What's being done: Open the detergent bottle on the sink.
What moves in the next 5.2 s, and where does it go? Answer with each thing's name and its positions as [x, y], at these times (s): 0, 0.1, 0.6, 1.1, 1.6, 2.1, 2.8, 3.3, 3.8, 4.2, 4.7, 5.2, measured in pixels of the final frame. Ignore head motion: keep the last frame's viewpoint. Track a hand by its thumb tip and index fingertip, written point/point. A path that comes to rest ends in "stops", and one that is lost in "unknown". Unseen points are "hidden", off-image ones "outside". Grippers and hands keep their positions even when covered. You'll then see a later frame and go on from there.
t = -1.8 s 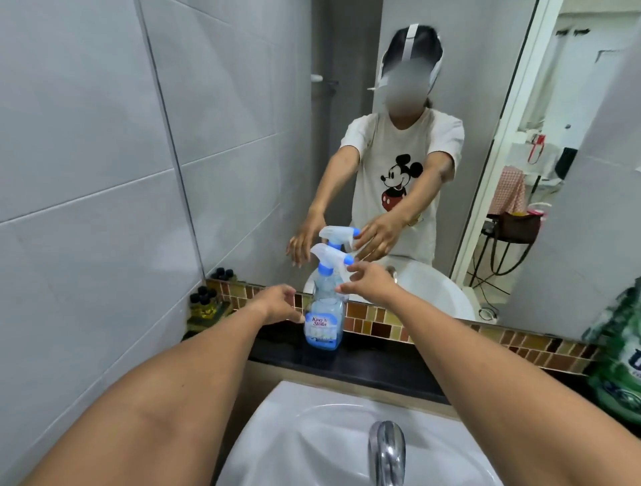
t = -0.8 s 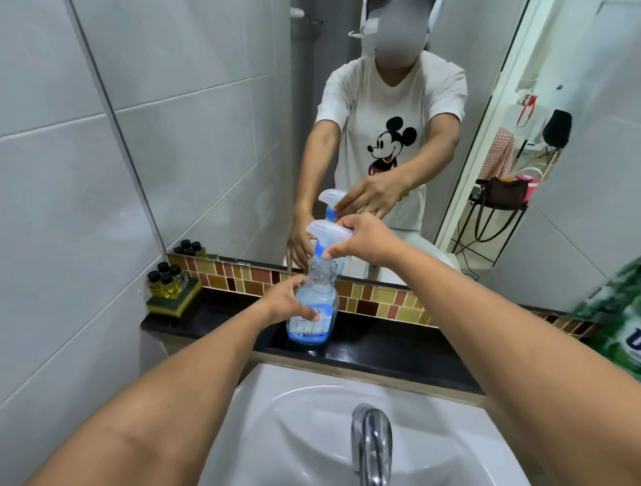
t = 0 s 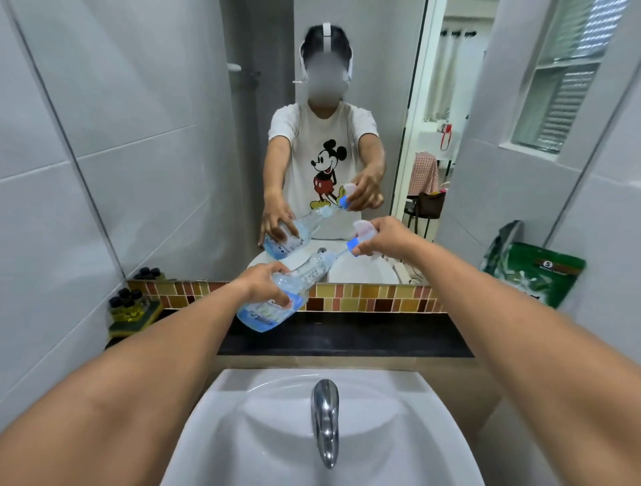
clear plastic bottle with blue label: [282, 296] [283, 296] [271, 298] [258, 299] [256, 299] [263, 299] [270, 307] [287, 311] [302, 309] [306, 307] [317, 309] [319, 311]
white and blue spray head with tube: [363, 233] [375, 231] [414, 223] [419, 230] [417, 234] [401, 246] [384, 253] [359, 295] [354, 313] [355, 318] [349, 324] [349, 324]
left hand: [289, 305]/[289, 273] [290, 305]/[291, 273] [281, 304]/[274, 272] [272, 307]/[258, 276] [270, 307]/[255, 281] [273, 302]/[262, 284] [281, 318]/[271, 291] [292, 322]/[287, 297] [307, 318]/[301, 296] [311, 318]/[307, 294] [319, 323]/[318, 296] [305, 328]/[302, 311]
right hand: [353, 254]/[360, 245] [365, 252]/[371, 242] [396, 235]/[405, 221] [400, 233]/[406, 225] [397, 233]/[405, 230] [385, 244]/[388, 241] [374, 252]/[372, 248] [351, 295]/[357, 290] [354, 312]/[354, 307] [362, 313]/[364, 306] [335, 325]/[330, 304] [336, 323]/[335, 309]

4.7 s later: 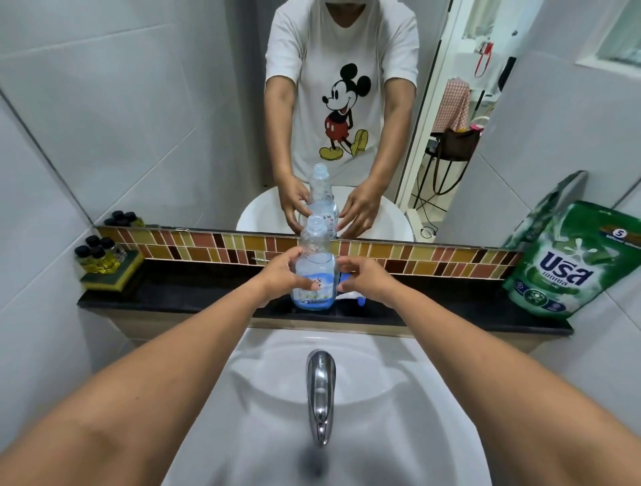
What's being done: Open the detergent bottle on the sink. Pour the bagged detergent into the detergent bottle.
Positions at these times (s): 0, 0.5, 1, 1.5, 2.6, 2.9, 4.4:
green detergent refill pouch: [571, 263] [571, 263] [571, 263] [571, 263] [564, 269] [551, 267] [406, 209]
left hand: [318, 289]/[318, 256] [301, 292]/[299, 272] [298, 290]/[291, 284] [408, 320]/[404, 308] [518, 280]/[522, 265] [505, 278]/[500, 261] [439, 93]/[410, 87]
right hand: [336, 290]/[332, 265] [337, 288]/[337, 271] [352, 287]/[358, 270] [465, 315]/[471, 306] [582, 295]/[581, 294] [582, 284]/[581, 284] [395, 298]/[380, 301]

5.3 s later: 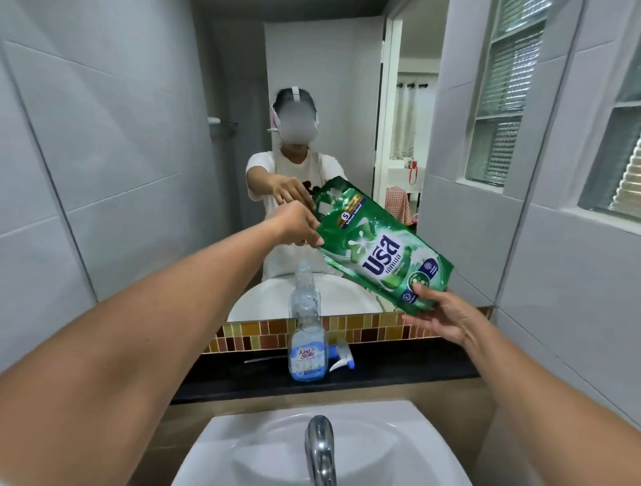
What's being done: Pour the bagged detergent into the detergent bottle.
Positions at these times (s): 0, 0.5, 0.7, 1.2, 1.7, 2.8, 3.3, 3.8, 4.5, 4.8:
green detergent refill pouch: [383, 253] [359, 251] [356, 252] [354, 259] [352, 256] [349, 251] stops
left hand: [320, 245]/[315, 240] [299, 266]/[296, 261] [297, 274]/[294, 270] [299, 288]/[296, 283] stops
right hand: [409, 291]/[409, 288] [391, 276]/[394, 268] [389, 275]/[392, 267] [392, 273]/[397, 261] [392, 266]/[399, 251] [392, 252]/[396, 238] [390, 249]/[395, 236] [391, 247]/[397, 234] stops

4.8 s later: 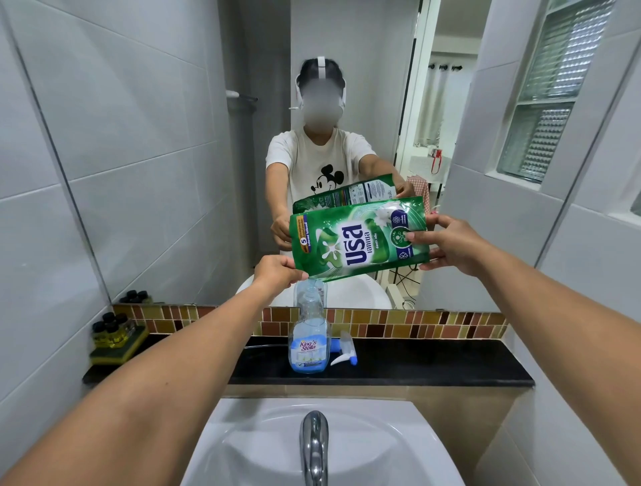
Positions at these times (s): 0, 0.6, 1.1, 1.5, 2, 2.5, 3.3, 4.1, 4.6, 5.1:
green detergent refill pouch: [359, 240] [356, 237] [356, 236] [355, 236] [354, 235] [354, 234] [353, 233] [351, 232] stops
right hand: [407, 239]/[413, 225] [403, 235]/[411, 221] [404, 232]/[412, 218] [403, 229]/[412, 217] [403, 227]/[412, 216] [402, 225]/[413, 214] [401, 224]/[412, 211] [400, 220]/[410, 209] [397, 216]/[412, 209] [397, 213]/[412, 206]

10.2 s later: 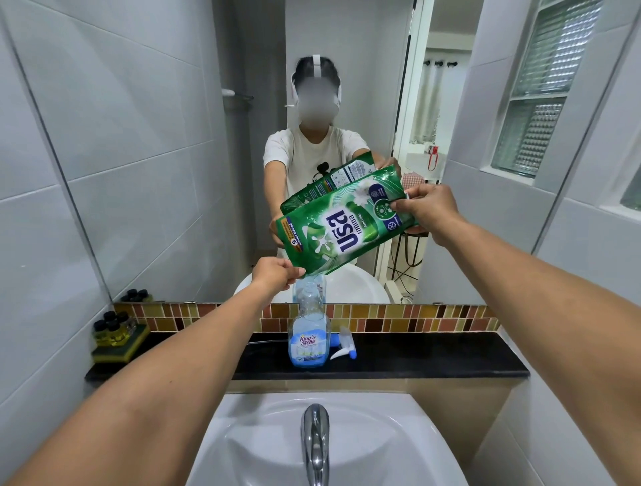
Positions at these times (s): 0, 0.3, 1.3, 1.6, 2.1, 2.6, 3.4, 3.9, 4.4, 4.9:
green detergent refill pouch: [346, 222] [346, 224] [346, 223] [348, 223] [347, 224] [349, 227] [360, 248] [360, 253] [363, 254] [372, 260]
right hand: [390, 205]/[401, 201] [390, 204]/[400, 201] [393, 205]/[402, 203] [393, 205]/[403, 203] [392, 205]/[402, 204] [395, 211]/[404, 209] [407, 252]/[414, 253] [405, 262]/[412, 262] [408, 266]/[415, 264] [415, 275]/[422, 272]

